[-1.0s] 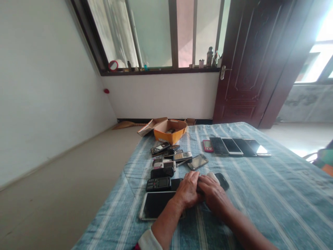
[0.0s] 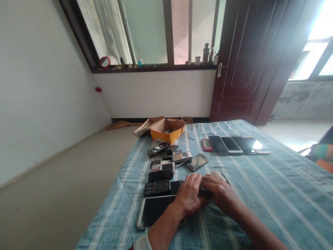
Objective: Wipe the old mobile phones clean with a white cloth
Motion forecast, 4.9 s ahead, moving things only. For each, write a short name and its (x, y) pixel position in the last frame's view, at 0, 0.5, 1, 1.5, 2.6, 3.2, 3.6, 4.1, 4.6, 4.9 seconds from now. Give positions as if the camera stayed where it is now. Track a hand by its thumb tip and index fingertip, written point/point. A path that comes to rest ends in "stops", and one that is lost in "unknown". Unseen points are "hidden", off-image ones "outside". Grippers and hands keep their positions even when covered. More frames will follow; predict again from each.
white cloth: (216, 176) (225, 177) (220, 177) (221, 176) (221, 178) (226, 176) (217, 176) (214, 178) stops
left hand: (206, 200)/(205, 181) (209, 201)/(205, 183) (207, 199)/(205, 182) (207, 199)/(205, 182) (206, 198)/(204, 177) (207, 200)/(204, 177) (205, 197)/(204, 175) (205, 196)/(204, 176) (205, 196)/(203, 174) (206, 197)/(202, 174)
right hand: (211, 188)/(199, 187) (218, 184)/(209, 183) (212, 185)/(201, 181) (214, 186)/(202, 182) (209, 188)/(200, 185) (221, 179)/(212, 173) (207, 188)/(195, 183) (201, 193)/(195, 196) (201, 193)/(196, 198) (201, 194)/(195, 199)

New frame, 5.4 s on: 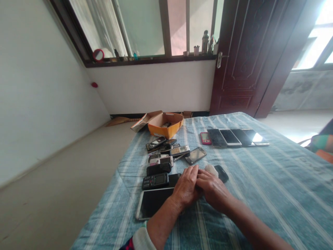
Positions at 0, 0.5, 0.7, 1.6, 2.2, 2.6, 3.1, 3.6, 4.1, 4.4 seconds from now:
white cloth: (211, 170) (211, 171) (213, 171) (213, 172) (216, 172) (217, 174) (217, 173) (218, 174) (219, 177) (219, 178)
left hand: (202, 188)/(200, 167) (203, 188)/(200, 167) (205, 189)/(200, 167) (204, 190)/(201, 168) (207, 192)/(202, 172) (206, 191)/(202, 170) (208, 191)/(203, 172) (207, 191)/(203, 171) (209, 198)/(205, 170) (206, 199)/(206, 171)
right hand: (198, 185)/(192, 189) (199, 186)/(194, 191) (201, 187)/(199, 195) (199, 186)/(194, 189) (202, 187)/(199, 194) (198, 186)/(195, 189) (200, 187)/(199, 194) (202, 188)/(201, 195) (202, 192)/(203, 199) (201, 194)/(201, 202)

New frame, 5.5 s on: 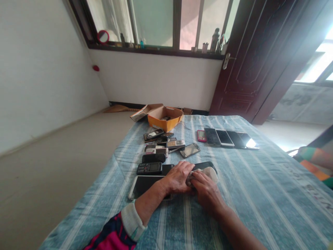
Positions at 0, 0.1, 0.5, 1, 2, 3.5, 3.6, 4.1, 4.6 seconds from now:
white cloth: (207, 174) (207, 174) (214, 172) (212, 173) (216, 174) (205, 170) (205, 170) (204, 170) (198, 166)
left hand: (193, 194)/(196, 168) (194, 194)/(196, 168) (195, 195)/(196, 168) (193, 189)/(196, 168) (194, 182)/(195, 168) (193, 180)/(195, 171) (194, 182)/(195, 170) (193, 181)/(195, 170) (197, 175)/(195, 158)
right hand: (193, 183)/(189, 187) (196, 183)/(191, 186) (205, 179)/(198, 180) (202, 180)/(195, 180) (209, 177)/(204, 180) (197, 180)/(190, 173) (200, 177)/(193, 173) (204, 179)/(194, 173) (199, 165)/(198, 160)

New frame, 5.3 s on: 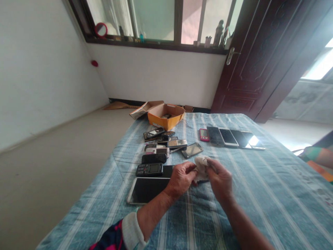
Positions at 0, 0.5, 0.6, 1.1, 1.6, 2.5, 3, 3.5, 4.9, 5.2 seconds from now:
white cloth: (201, 168) (195, 163) (194, 163) (192, 164) (199, 169) (199, 169) (196, 171) (204, 168) (196, 171) (204, 169)
left hand: (200, 172)/(202, 170) (196, 165)/(196, 167) (194, 164)/(195, 166) (195, 166)/(193, 166) (193, 175)/(194, 167) (196, 182)/(195, 171) (193, 181)/(194, 169) (197, 184)/(195, 170) (193, 182)/(195, 174) (198, 185)/(195, 175)
right hand: (206, 165)/(203, 160) (199, 175)/(190, 164) (196, 176)/(189, 165) (198, 174)/(189, 168) (204, 173)/(197, 171) (204, 175)/(197, 175) (196, 180)/(188, 178) (210, 175)/(201, 172) (196, 183)/(187, 179) (210, 176)/(200, 172)

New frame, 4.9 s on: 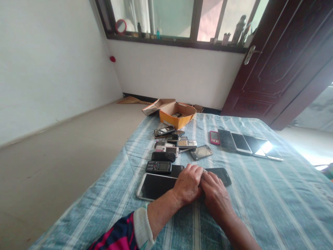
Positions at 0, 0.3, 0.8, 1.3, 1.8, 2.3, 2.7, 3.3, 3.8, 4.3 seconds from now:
white cloth: (205, 173) (212, 172) (211, 171) (212, 169) (213, 168) (213, 167) (213, 167) (214, 166) (206, 167) hidden
left hand: (201, 184)/(203, 176) (206, 188)/(203, 177) (206, 188)/(204, 176) (205, 187)/(204, 170) (207, 187)/(204, 172) (205, 188)/(203, 172) (204, 186)/(204, 169) (206, 189)/(203, 174) (206, 188)/(204, 172) (206, 187)/(204, 170)
right hand: (204, 185)/(195, 180) (219, 181)/(208, 174) (219, 179)/(207, 174) (208, 178)/(199, 178) (207, 173)/(200, 176) (220, 174)/(212, 173) (201, 173)/(197, 175) (220, 174)/(212, 171) (213, 174)/(206, 174) (203, 173)/(199, 176)

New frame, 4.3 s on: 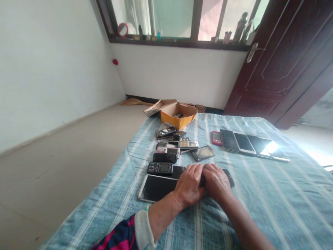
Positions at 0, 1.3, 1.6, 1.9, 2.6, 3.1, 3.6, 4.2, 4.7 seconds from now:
white cloth: hidden (214, 167) (206, 169) (205, 169) (203, 168) (218, 167) (216, 167) (213, 167) (205, 176)
left hand: (208, 189)/(206, 171) (209, 191)/(205, 171) (210, 190)/(203, 170) (210, 190)/(202, 172) (209, 191)/(204, 173) (209, 193)/(206, 174) (205, 188)/(206, 174) (208, 192)/(203, 174) (202, 183)/(202, 177)
right hand: (205, 174)/(201, 177) (220, 174)/(212, 173) (211, 173)/(206, 174) (210, 173)/(206, 176) (208, 173)/(203, 176) (226, 174)/(218, 175) (204, 173)/(202, 176) (222, 177)/(211, 170) (209, 190)/(198, 183)

